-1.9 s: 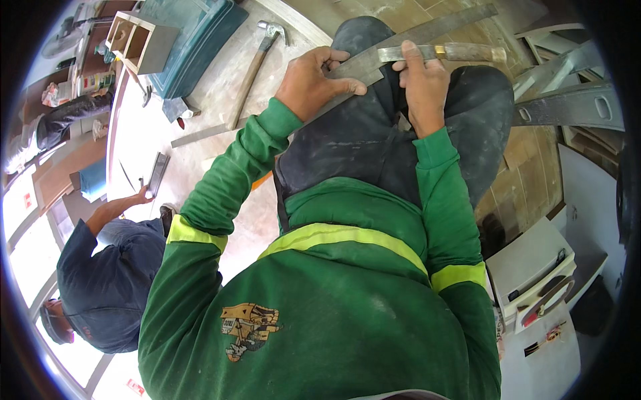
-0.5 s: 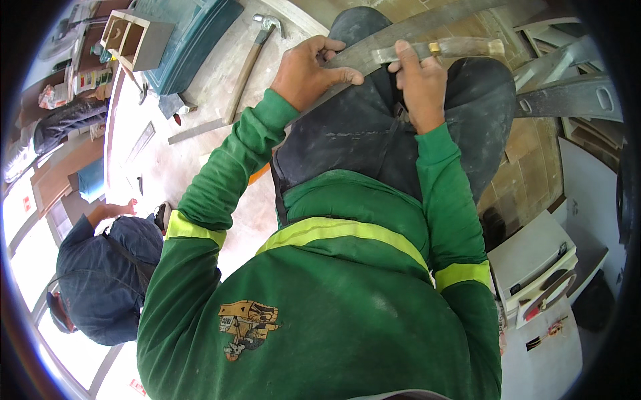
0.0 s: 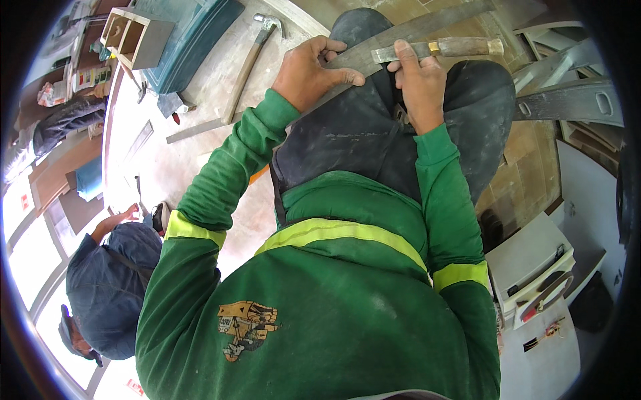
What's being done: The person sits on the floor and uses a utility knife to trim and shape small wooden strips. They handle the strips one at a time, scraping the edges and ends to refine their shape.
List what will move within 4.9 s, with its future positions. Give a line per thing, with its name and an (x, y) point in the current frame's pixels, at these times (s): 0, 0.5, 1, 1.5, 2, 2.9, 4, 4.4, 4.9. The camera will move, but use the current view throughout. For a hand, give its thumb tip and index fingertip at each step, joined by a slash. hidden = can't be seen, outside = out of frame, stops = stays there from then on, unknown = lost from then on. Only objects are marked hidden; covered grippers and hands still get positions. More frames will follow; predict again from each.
long wide grey-brown laminate strip: (361, 58) (363, 59) (362, 59) (359, 58) (362, 57) (360, 60) (205, 41) (214, 100) (222, 137)
wooden-handled chisel: (436, 48) (442, 43) (442, 46) (439, 45) (439, 45) (430, 40) (497, 64) (374, 51) (222, 90)
left hand: (361, 84)/(338, 49) (362, 86)/(337, 51) (363, 86)/(338, 52) (359, 83)/(336, 51) (363, 83)/(339, 48) (362, 85)/(337, 50) (283, 6)/outside (198, 96)/(192, 89) (224, 147)/(220, 135)
right hand: (399, 43)/(392, 70) (398, 37)/(393, 63) (407, 38)/(398, 62) (403, 40)/(395, 67) (407, 39)/(399, 60) (395, 37)/(391, 64) (482, 44)/(467, 56) (384, 49)/(383, 64) (269, 83)/(285, 85)

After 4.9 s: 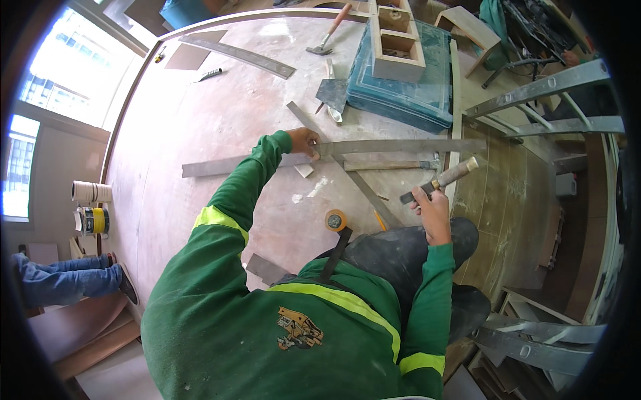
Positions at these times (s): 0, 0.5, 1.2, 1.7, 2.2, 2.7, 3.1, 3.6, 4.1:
long wide grey-brown laminate strip: (320, 149) (319, 145) (319, 145) (319, 145) (315, 142) (315, 131) (340, 137) (350, 135) (350, 135)
wooden-handled chisel: (439, 182) (412, 156) (402, 129) stops
left hand: (314, 156)/(319, 145) (306, 191)/(303, 163) (318, 225)/(315, 189) (339, 231)/(340, 200) (259, 157)/(267, 137) (298, 134)/(306, 122) (315, 139)/(319, 121) (291, 146)/(287, 132) (299, 108)/(287, 98)
right hand: (416, 186)/(414, 195) (399, 152)/(399, 163) (448, 186)/(442, 182) (467, 207)/(459, 197) (478, 236)/(470, 225) (479, 240)/(472, 230) (484, 250)/(478, 240) (479, 243)/(472, 234) (470, 255)/(464, 246)

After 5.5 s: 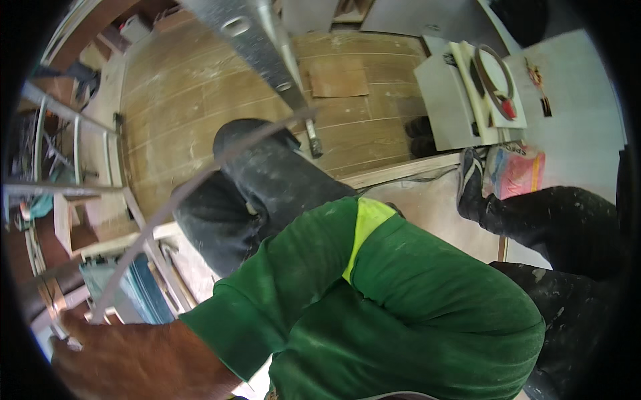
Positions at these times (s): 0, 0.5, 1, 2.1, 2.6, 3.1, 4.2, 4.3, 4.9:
narrow grey-brown laminate strip: (185, 190) (245, 163) (278, 165) (269, 272) hidden hidden (117, 322) (135, 332) (145, 326)
small grey laminate piece: hidden hidden hidden hidden (195, 287) hidden (268, 351) (267, 354) (244, 356)
left hand: (84, 379)/(74, 363) (129, 268)/(119, 255) (184, 248)/(179, 235) (249, 279)/(248, 275) (199, 285)/(194, 266) (206, 346)/(196, 341) (266, 350)/(267, 348) (270, 353)/(268, 352) (258, 367)/(224, 373)
right hand: (99, 392)/(84, 359) (162, 247)/(162, 236) (202, 226)/(211, 219) (255, 262)/(266, 259) (210, 217)/(218, 218) unknown

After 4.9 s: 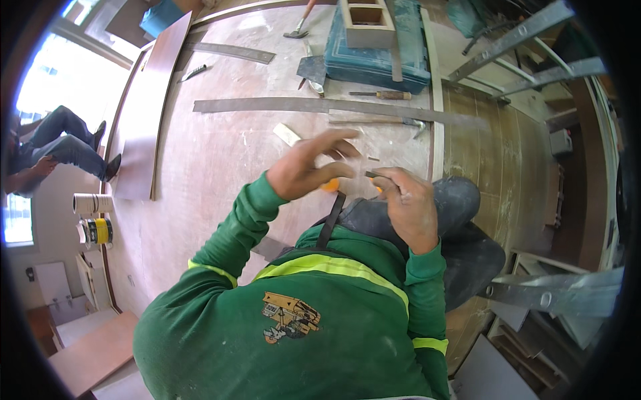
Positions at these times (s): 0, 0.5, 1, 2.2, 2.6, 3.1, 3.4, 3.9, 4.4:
long wide grey-brown laminate strip: (329, 105) (329, 105) (329, 105) (329, 105) (329, 105) (329, 105) (329, 105) (329, 105) (350, 124)
small grey laminate piece: (373, 175) (525, 207) (498, 122) (437, 139) (329, 135) (361, 139) (350, 145) (373, 141) (408, 147)
orange bottle with black cap: (330, 184) (327, 187) (166, 163) (199, 170) (200, 167) (207, 167) stops
left hand: (346, 180)/(350, 129) (335, 188)/(326, 170) (206, 166)/(196, 155) (210, 164)/(198, 159) (219, 165)/(206, 161) (225, 185)/(209, 187) (213, 183)/(206, 180) (146, 161)/(146, 162) (209, 114)/(200, 121)
right hand: (387, 183)/(386, 173) (529, 204)/(520, 205) (497, 125)/(495, 122) (434, 137)/(434, 128) (335, 141)/(335, 117) (362, 143)/(365, 140) (355, 148)/(357, 144) (375, 142)/(379, 144) (410, 148)/(417, 150)

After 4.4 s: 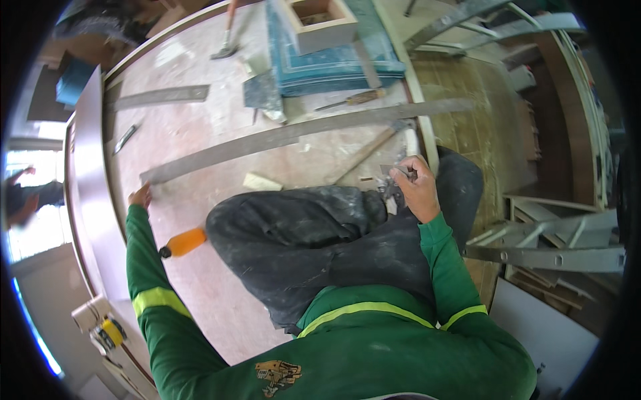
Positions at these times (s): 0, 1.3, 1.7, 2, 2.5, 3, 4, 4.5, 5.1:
long wide grey-brown laminate strip: (298, 130) (297, 140) (287, 170) (296, 163) (307, 162) (316, 155) (321, 151) stops
small grey laminate piece: (394, 170) (453, 191) (454, 220) (438, 214) (426, 208) (414, 208) (382, 213) (343, 228) (333, 226)
left hand: (146, 179)/(140, 188) (327, 155)/(329, 131) (332, 210)/(338, 188) (337, 208)/(343, 188) (339, 210)/(344, 192) (344, 211)/(343, 191) (346, 209)/(345, 186) (345, 198)/(346, 184) (346, 196)/(348, 183)
right hand: (397, 172)/(404, 171) (445, 190)/(449, 185) (453, 214)/(455, 208) (438, 210)/(441, 203) (428, 203)/(431, 196) (415, 203)/(420, 196) (379, 209)/(384, 200) (347, 223)/(350, 213) (336, 221)/(341, 213)

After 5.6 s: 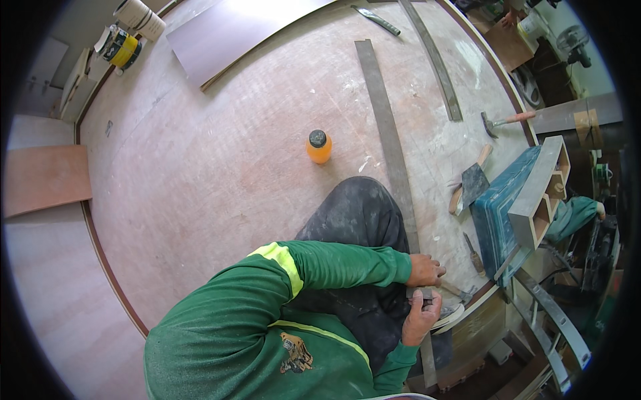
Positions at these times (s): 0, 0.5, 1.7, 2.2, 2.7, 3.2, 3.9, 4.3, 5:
long wide grey-brown laminate strip: (411, 230) (411, 229) (523, 219) (395, 139) (285, 97) (295, 107) (280, 117) (248, 117) (338, 113)
small grey laminate piece: (420, 294) (423, 290) (476, 305) (450, 243) (434, 258) (444, 245) stops
left hand: (425, 285)/(430, 284) (424, 284)/(432, 284) outside unknown
right hand: (419, 292)/(424, 291) (419, 288)/(425, 286) (486, 319)/(492, 314) (459, 253)/(458, 259) (441, 257)/(442, 265) (423, 238)/(429, 236) (428, 254)/(432, 254) (425, 252)/(430, 250) (437, 249)/(441, 247)

